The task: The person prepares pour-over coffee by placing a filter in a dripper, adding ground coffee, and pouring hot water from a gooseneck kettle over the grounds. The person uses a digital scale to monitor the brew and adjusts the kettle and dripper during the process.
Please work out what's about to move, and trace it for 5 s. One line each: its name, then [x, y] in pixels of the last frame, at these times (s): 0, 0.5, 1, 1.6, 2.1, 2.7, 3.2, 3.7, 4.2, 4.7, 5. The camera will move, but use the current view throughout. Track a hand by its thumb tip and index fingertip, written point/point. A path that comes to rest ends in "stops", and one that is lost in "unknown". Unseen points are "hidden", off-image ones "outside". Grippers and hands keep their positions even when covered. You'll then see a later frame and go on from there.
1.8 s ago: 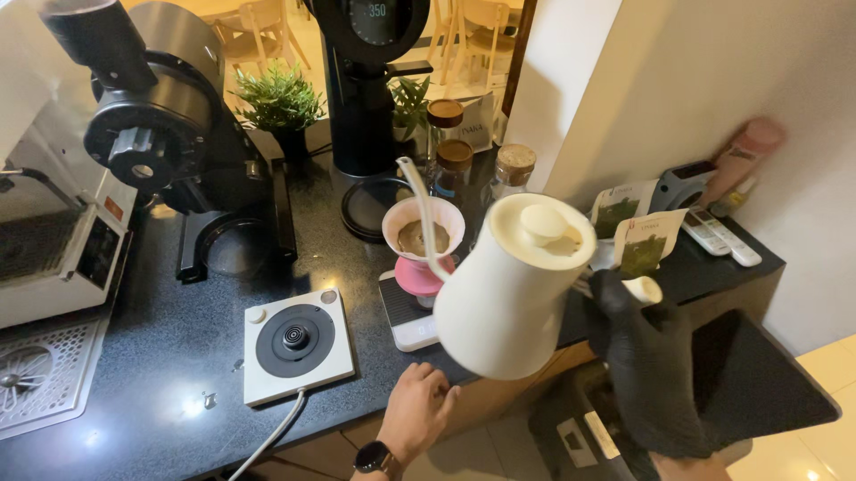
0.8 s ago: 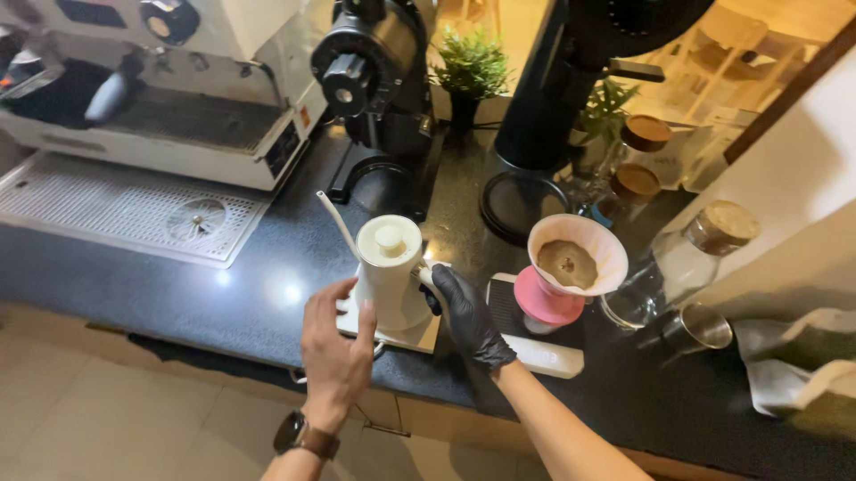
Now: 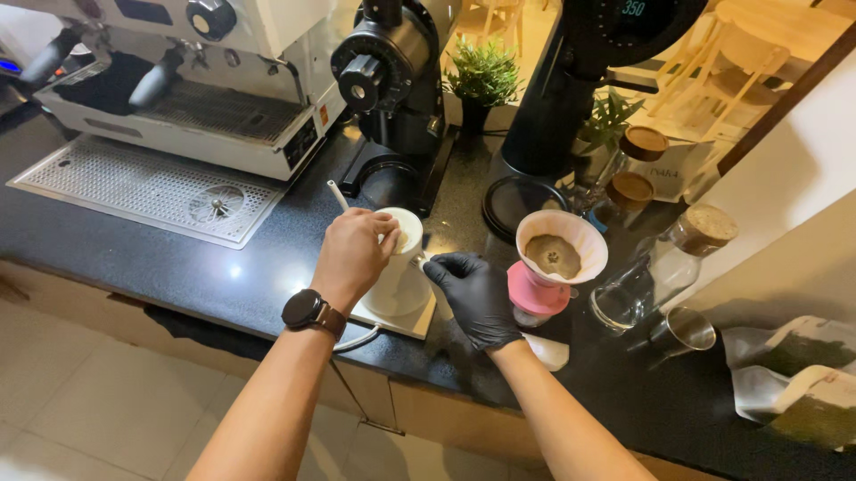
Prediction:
white gooseneck kettle: [400, 267] [393, 268] [392, 263] [392, 260] [403, 263] [467, 250] stops
left hand: [398, 231]/[396, 221] [395, 229]/[393, 222] [395, 227]/[394, 221] [394, 229]/[394, 220] [408, 239]/[406, 224] [496, 318]/[500, 308] [500, 366]/[484, 305] [501, 377]/[469, 304] [497, 356]/[479, 310] [516, 251]/[517, 228] [456, 212]/[459, 203]
right hand: [428, 265]/[433, 264] [426, 267]/[433, 263] [427, 266]/[434, 260] [428, 264]/[433, 260] [446, 275]/[452, 257] [583, 323]/[586, 318] [558, 367]/[592, 309] [543, 378]/[592, 325] [559, 367]/[592, 326] [662, 277]/[683, 247] [664, 241]/[704, 204]

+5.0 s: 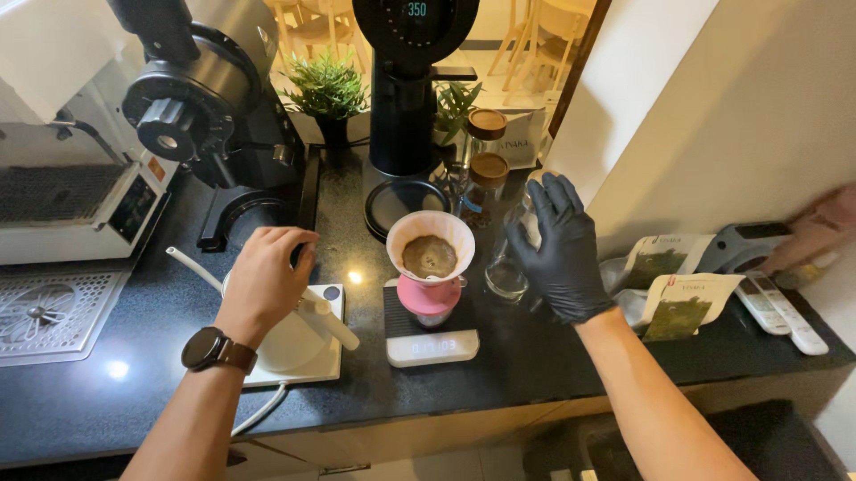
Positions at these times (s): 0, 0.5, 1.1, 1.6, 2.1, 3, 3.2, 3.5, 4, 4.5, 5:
left hand: [313, 247]/[315, 236] [308, 251]/[310, 245] [263, 269]/[267, 265] [276, 264]/[277, 263] [263, 268]/[273, 259] [267, 269]/[272, 257] [269, 271]/[272, 258] [268, 271]/[274, 257] [265, 272]/[272, 257] [271, 263]/[275, 260] [364, 275]/[363, 257]
right hand: [512, 221]/[532, 181] [515, 233]/[531, 182] [514, 236]/[530, 184] [512, 235]/[528, 183] [514, 235]/[528, 183] [512, 234]/[528, 185] [512, 234]/[528, 184] [512, 234]/[528, 183] [510, 234]/[527, 184] [510, 231]/[527, 182] [488, 262]/[487, 266]

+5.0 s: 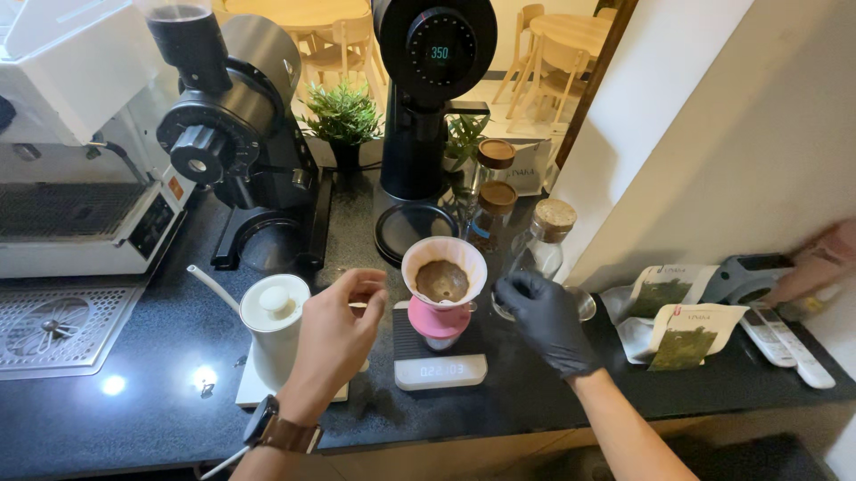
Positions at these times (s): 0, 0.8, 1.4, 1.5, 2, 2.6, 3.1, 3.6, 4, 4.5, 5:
left hand: [381, 296]/[380, 278] [436, 323]/[425, 306] [438, 322]/[429, 309] [440, 323]/[430, 311] [440, 328]/[430, 316] [443, 324]/[431, 312] stops
right hand: [499, 286]/[497, 289] [473, 309]/[478, 307] stops

